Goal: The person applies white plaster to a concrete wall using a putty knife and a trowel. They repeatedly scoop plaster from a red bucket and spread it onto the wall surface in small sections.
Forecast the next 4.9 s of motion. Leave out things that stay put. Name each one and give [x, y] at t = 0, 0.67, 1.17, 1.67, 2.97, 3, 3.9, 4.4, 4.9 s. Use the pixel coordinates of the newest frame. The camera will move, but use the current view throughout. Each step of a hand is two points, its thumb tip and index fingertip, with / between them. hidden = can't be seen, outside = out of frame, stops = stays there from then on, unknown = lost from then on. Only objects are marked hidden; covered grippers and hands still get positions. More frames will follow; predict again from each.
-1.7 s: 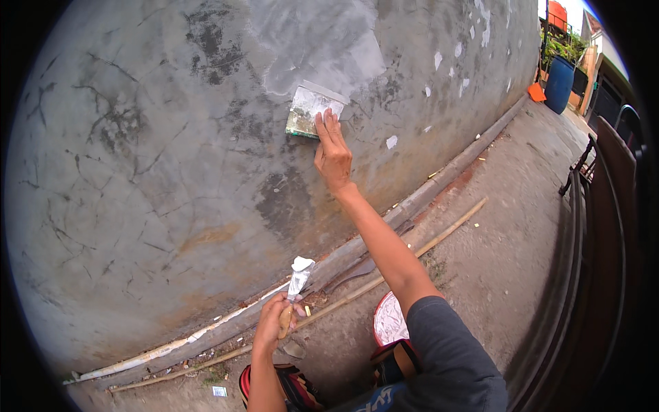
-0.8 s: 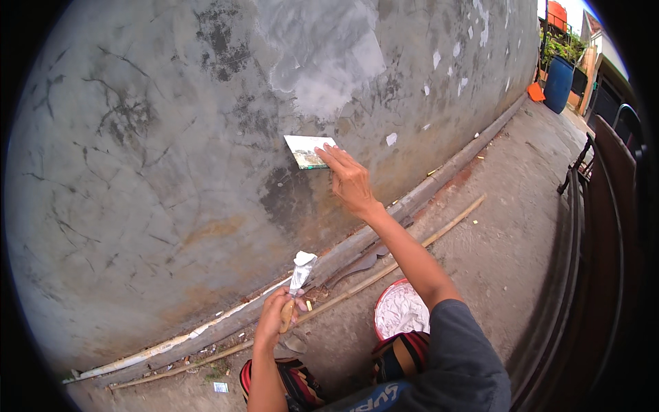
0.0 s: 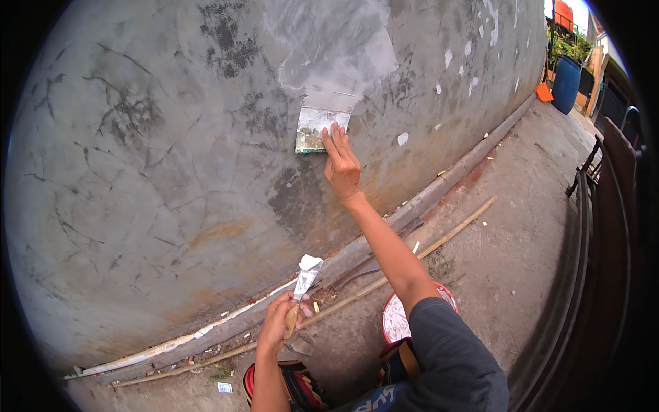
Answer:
wide flat scraper with green grip: [321, 131] [328, 120] [319, 129] [331, 102] [326, 163] [326, 167] [334, 108] [346, 98] [312, 124]
right hand: [334, 150]/[323, 129] [348, 144]/[329, 120] [332, 146]/[320, 122] [351, 127]/[333, 101] [349, 166]/[327, 147] [350, 173]/[328, 156] [356, 126]/[338, 98] [360, 125]/[347, 93] [330, 155]/[316, 121]

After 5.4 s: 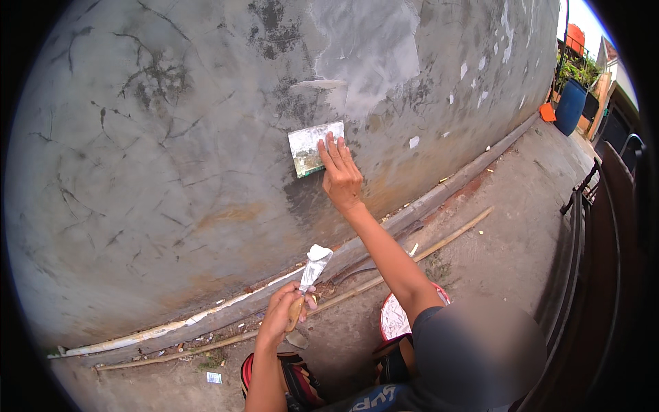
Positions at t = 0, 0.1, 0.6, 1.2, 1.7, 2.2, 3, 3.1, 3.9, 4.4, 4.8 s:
wide flat scraper with green grip: [316, 148] [322, 155] [313, 115] [303, 121] [352, 239] [336, 261] [350, 251] [367, 203] [327, 109] [349, 103] [284, 112]
putty knife with wooden handle: [306, 284] [307, 285] [309, 282] [296, 278] [295, 275] [304, 282] [288, 274] [278, 270] stops
left hand: [299, 291]/[312, 290] [300, 293]/[313, 292] [302, 289]/[315, 288] [290, 285]/[303, 281] [294, 282]/[302, 280] [303, 288]/[308, 283] [287, 280]/[295, 277] [277, 275]/[286, 272] stops
right hand: [335, 162]/[321, 139] [346, 168]/[330, 146] [325, 143]/[314, 112] [313, 154]/[304, 121] [370, 247]/[360, 238] [364, 261]/[343, 256] [362, 251]/[357, 244] [375, 208]/[370, 203] [322, 133]/[325, 105] [350, 123]/[355, 98] [299, 136]/[297, 106]

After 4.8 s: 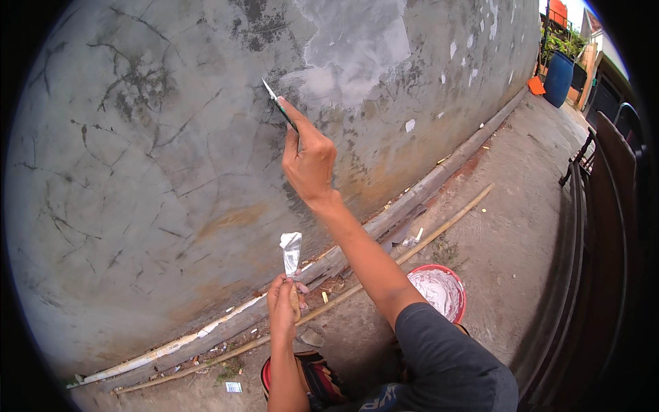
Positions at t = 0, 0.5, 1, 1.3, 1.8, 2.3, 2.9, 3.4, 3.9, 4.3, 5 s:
wide flat scraper with green grip: [279, 105] [274, 101] [258, 117] [343, 70] [340, 72] [269, 76] [262, 76] [239, 74] [322, 31] [299, 14] [294, 13]
right hand: [298, 128]/[292, 97] [288, 133]/[282, 94] [263, 144]/[262, 110] [346, 85]/[348, 64] [329, 86]/[335, 53] [288, 110]/[278, 74] [278, 103]/[266, 73] [262, 106]/[249, 67] [321, 47]/[319, 27] [296, 43]/[307, 13] [295, 41]/[292, 14]

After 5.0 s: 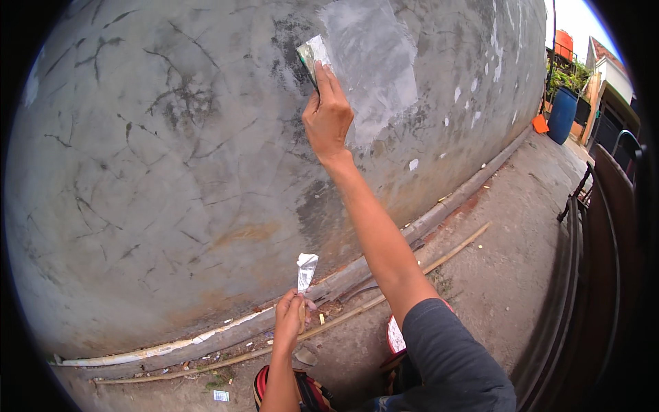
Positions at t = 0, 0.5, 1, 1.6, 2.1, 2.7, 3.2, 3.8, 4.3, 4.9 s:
wide flat scraper with green grip: [316, 62] [322, 11] [318, 47] [337, 11] [278, 58] [306, 32] [274, 107] [289, 76] [316, 71] [325, 16]
right hand: [315, 87]/[315, 63] [336, 37]/[325, 13] [346, 69]/[326, 43] [348, 36]/[335, 10] [308, 83]/[293, 56] [323, 67]/[315, 35] [300, 132]/[278, 100] [311, 109]/[297, 72] [331, 100]/[321, 68] [344, 40]/[332, 16]

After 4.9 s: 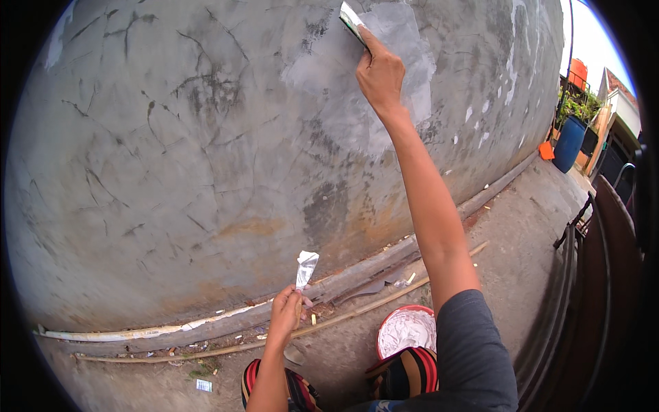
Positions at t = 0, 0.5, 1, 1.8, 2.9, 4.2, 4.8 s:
wide flat scraper with green grip: [354, 25] [328, 42] [304, 40] [315, 47] [315, 64] [365, 13] [306, 132]
right hand: [370, 50]/[361, 26] [352, 70]/[341, 43] [330, 63]/[313, 35] [334, 68]/[310, 44] [335, 78]/[311, 55] [369, 44]/[353, 18] [339, 138]/[318, 116]

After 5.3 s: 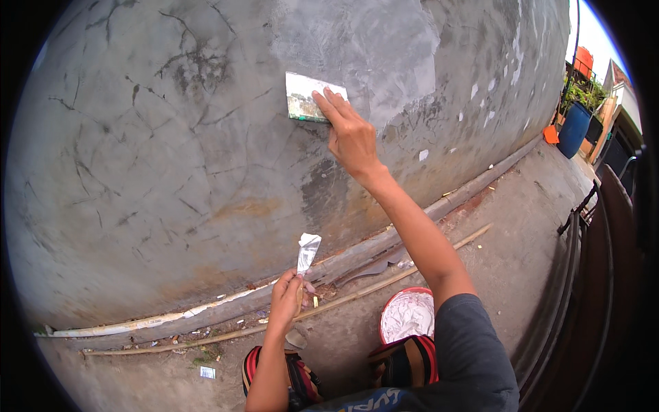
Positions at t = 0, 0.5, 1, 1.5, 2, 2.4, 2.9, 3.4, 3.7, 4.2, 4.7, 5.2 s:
wide flat scraper with green grip: [314, 99] [348, 108] [359, 114] [377, 112] [317, 162] [338, 147] [332, 168] [346, 150] [357, 120] [346, 129] [366, 121] [363, 115]
putty knife with wooden handle: [302, 270] [293, 273] [298, 276] [297, 280] [309, 279] [302, 280] [301, 280] [301, 281] [302, 282] stops
left hand: [299, 275]/[309, 272] [291, 278]/[301, 275] [294, 281]/[304, 278] [293, 284]/[304, 281] [305, 283]/[315, 281] [298, 284]/[308, 282] [298, 286]/[308, 285] [300, 286]/[309, 284] [299, 287]/[308, 286] stops
right hand: [340, 116]/[318, 91] [361, 133]/[354, 105] [360, 143]/[365, 113] [379, 146]/[380, 118] [338, 174]/[326, 152] [354, 160]/[340, 139] [347, 179]/[334, 160] [363, 166]/[350, 143] [369, 144]/[359, 119] [353, 151]/[347, 125] [371, 149]/[365, 122] [365, 148]/[362, 121]

